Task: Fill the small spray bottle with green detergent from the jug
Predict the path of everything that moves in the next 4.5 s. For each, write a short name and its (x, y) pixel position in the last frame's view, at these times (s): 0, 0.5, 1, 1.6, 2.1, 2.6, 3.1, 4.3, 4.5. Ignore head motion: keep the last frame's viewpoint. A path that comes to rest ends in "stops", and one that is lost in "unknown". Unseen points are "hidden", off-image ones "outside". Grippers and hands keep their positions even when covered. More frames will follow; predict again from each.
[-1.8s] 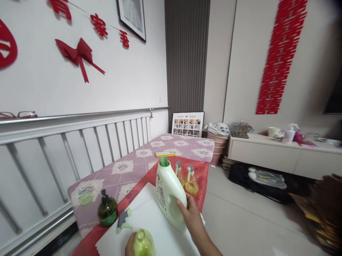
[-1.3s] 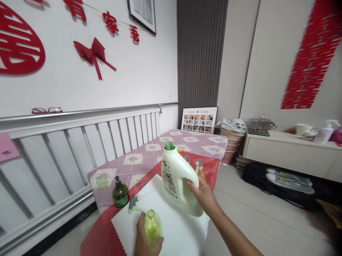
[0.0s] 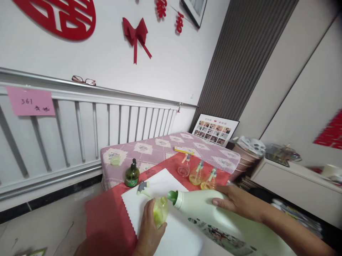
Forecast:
pale green detergent jug: (227, 224) (225, 221) (224, 218) (222, 214) (222, 212) stops

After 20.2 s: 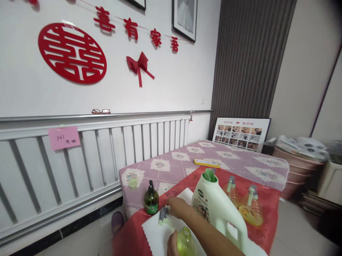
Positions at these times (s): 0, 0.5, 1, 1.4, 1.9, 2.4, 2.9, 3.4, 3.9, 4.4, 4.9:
small yellow-green spray bottle: hidden hidden hidden (185, 251) (184, 250) (185, 253) (186, 253) outside outside (176, 254) (180, 243)
gray and green trigger spray head: (164, 214) (162, 206) (161, 197) (182, 184) (184, 201) (186, 218) (187, 223) (184, 226) stops

